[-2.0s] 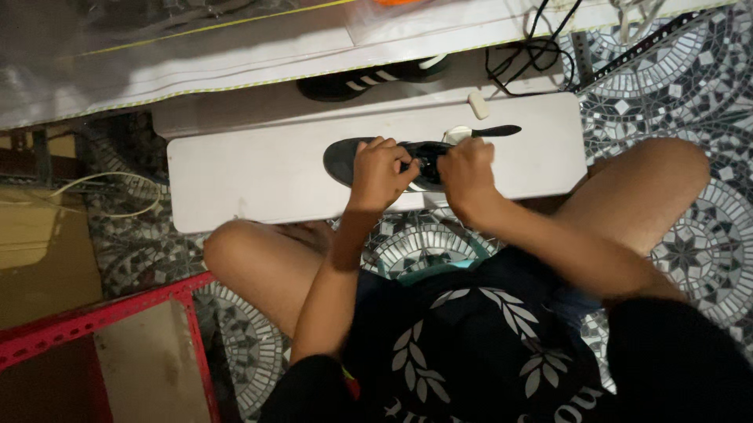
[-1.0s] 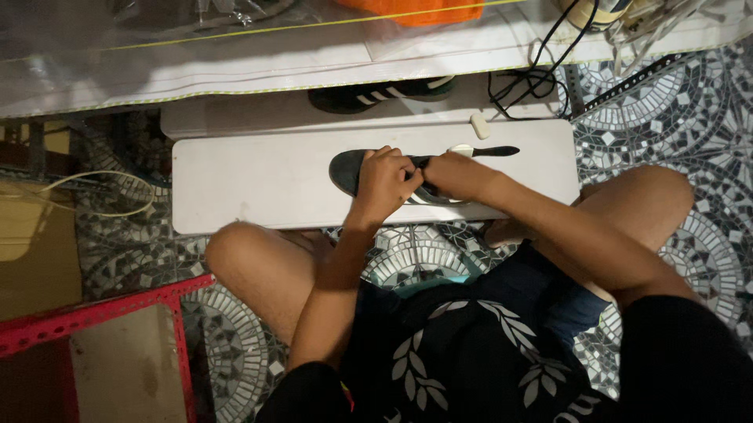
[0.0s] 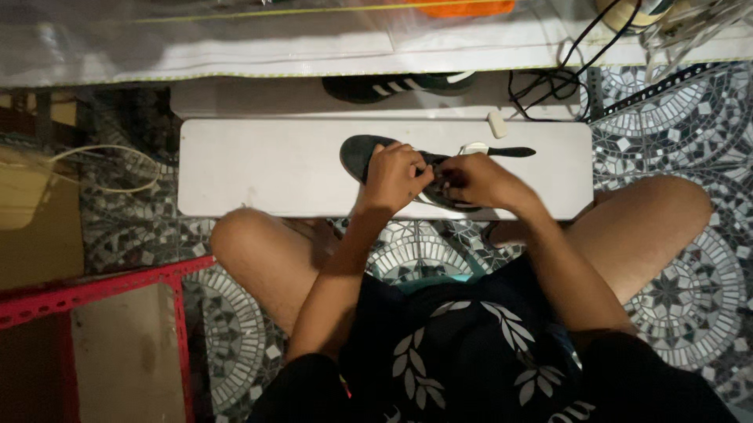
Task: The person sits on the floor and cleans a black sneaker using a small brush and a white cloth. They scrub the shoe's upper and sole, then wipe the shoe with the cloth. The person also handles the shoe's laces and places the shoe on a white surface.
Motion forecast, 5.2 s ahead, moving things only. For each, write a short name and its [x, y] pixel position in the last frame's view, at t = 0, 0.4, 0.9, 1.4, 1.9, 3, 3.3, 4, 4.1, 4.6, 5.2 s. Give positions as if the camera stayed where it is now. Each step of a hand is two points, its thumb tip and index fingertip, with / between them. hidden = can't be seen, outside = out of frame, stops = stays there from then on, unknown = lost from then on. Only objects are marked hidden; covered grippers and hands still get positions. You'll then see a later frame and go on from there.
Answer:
black sneaker with white stripes: [421, 173] [420, 174] [417, 171] [420, 174] [419, 176] [417, 166] [413, 164] [417, 167] [417, 167] [409, 165] [245, 145]
left hand: [434, 169]/[423, 172] [433, 169]/[422, 174] [433, 161]/[425, 168] [426, 171]/[432, 173] [437, 170]/[437, 167] [435, 189]/[430, 184] [437, 190]/[430, 176] [438, 195]/[432, 183] [438, 194]/[433, 182] [428, 197]/[425, 179] [351, 191]/[310, 179]
right hand: [446, 193]/[440, 179] [441, 195]/[441, 194] [443, 187]/[444, 183] [450, 195]/[449, 192] [444, 189]/[444, 184] [430, 162]/[432, 183] [434, 158]/[429, 172] [433, 170]/[432, 188] [436, 167]/[435, 180] [434, 164]/[435, 178] [259, 146]/[258, 155]

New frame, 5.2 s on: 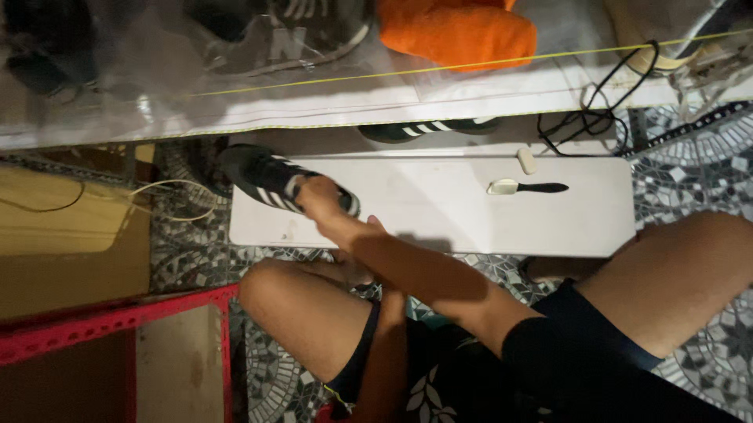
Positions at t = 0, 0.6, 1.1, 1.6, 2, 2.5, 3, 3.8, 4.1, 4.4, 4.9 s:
black sneaker with white stripes: [428, 129] [431, 130] [424, 180] [430, 194] [429, 195] [429, 197] [428, 191] stops
black shoelace: [589, 119] [589, 119] [589, 119] [589, 119] [577, 114] [609, 112] [609, 136] [493, 130] [486, 159] [502, 157] [493, 166]
left hand: [377, 227]/[340, 215] [394, 219]/[349, 211] [411, 216]/[393, 196] [443, 216]/[413, 194] [437, 217]/[410, 195] [437, 219]/[410, 196] [502, 198]/[498, 185] [517, 204]/[504, 214] [490, 160]/[507, 157] [532, 184]/[536, 186] [537, 166]/[552, 161]
right hand: [298, 183]/[297, 192] [473, 154]/[482, 137] [437, 229]/[446, 223] [490, 227]/[510, 199] [642, 99]/[663, 77] [749, 19]/[741, 38] outside [546, 165]/[531, 159] [522, 192]/[516, 194] [547, 178]/[531, 178] [515, 209]/[516, 216]

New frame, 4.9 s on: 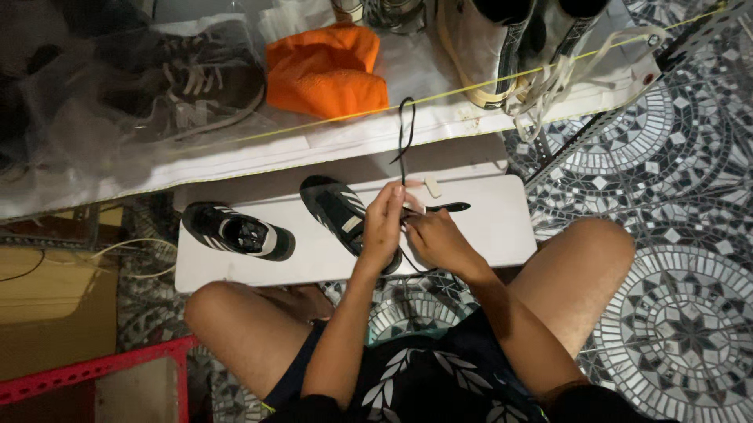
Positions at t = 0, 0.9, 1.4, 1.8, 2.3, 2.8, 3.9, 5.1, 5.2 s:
black sneaker with white stripes: [346, 221] [346, 221] [346, 221] [346, 221] [346, 221] [344, 222] [354, 230] [347, 249] [354, 248]
black shoelace: [404, 194] [417, 242] [415, 230] [409, 226] [404, 209] [430, 220] [433, 209] [361, 231] [361, 230]
left hand: [397, 189]/[415, 184] [410, 215]/[416, 223] [326, 195]/[332, 204] [321, 219]/[319, 224] [349, 245]/[339, 248] [332, 217]/[315, 221] [323, 208]/[322, 218] [313, 229]/[341, 226] [323, 238]/[340, 227]
right hand: [408, 228]/[413, 235] [424, 205]/[418, 215] [462, 178]/[462, 190] [416, 189]/[420, 164] [364, 232]/[361, 232] [433, 187]/[430, 192] [375, 238]/[386, 239] [315, 237]/[311, 233] [314, 239]/[311, 236]

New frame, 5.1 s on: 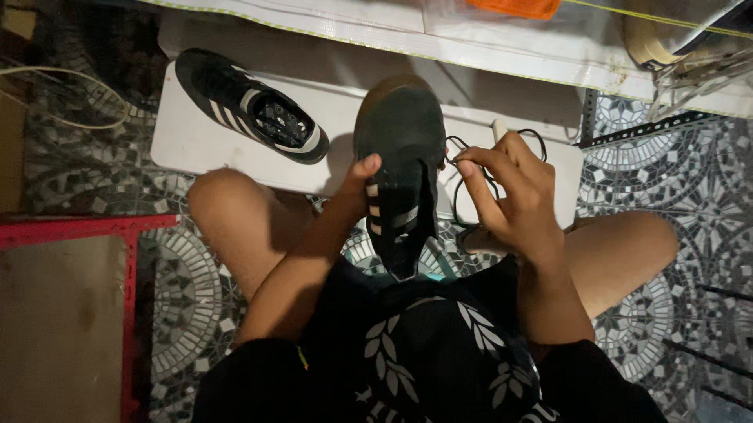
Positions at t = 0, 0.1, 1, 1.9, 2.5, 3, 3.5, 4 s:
black sneaker with white stripes: [400, 174] [402, 174] [405, 170] [443, 137] [457, 113] stops
black shoelace: [476, 167] [477, 166] [516, 160] [512, 150] [533, 162] [546, 161] stops
left hand: [378, 140]/[402, 145] [379, 154]/[395, 146] [397, 148]/[407, 148] [440, 107]/[443, 98] [478, 102]/[481, 94] [491, 85]/[488, 84] [468, 140]/[458, 136] [487, 108]/[481, 96]
right hand: [463, 163]/[457, 156] [459, 165]/[455, 160] [448, 147]/[445, 145] [476, 128]/[490, 118] [472, 115]/[501, 85] [469, 128]/[497, 85] [475, 123]/[503, 86] [471, 128]/[501, 90]

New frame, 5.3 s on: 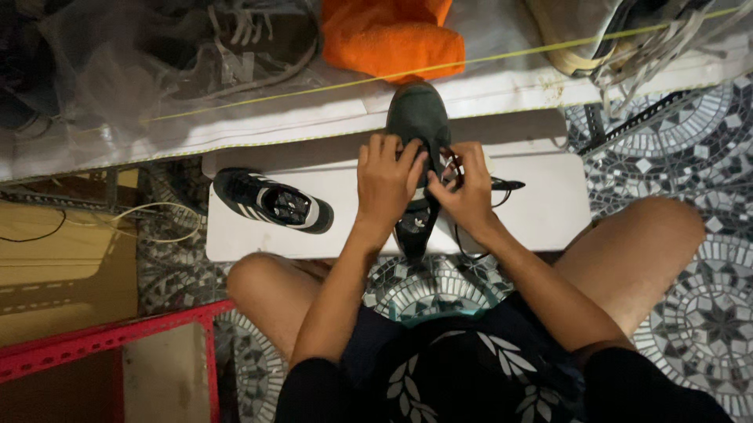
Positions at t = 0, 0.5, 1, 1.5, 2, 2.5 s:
black shoelace: [471, 194] [399, 176] [421, 158] [390, 157] [380, 170] [408, 165]
left hand: [425, 153]/[417, 150] [360, 207]/[353, 200] [421, 158]/[413, 158] [361, 164]/[374, 192] [355, 164]/[340, 150] [408, 156]/[400, 160]

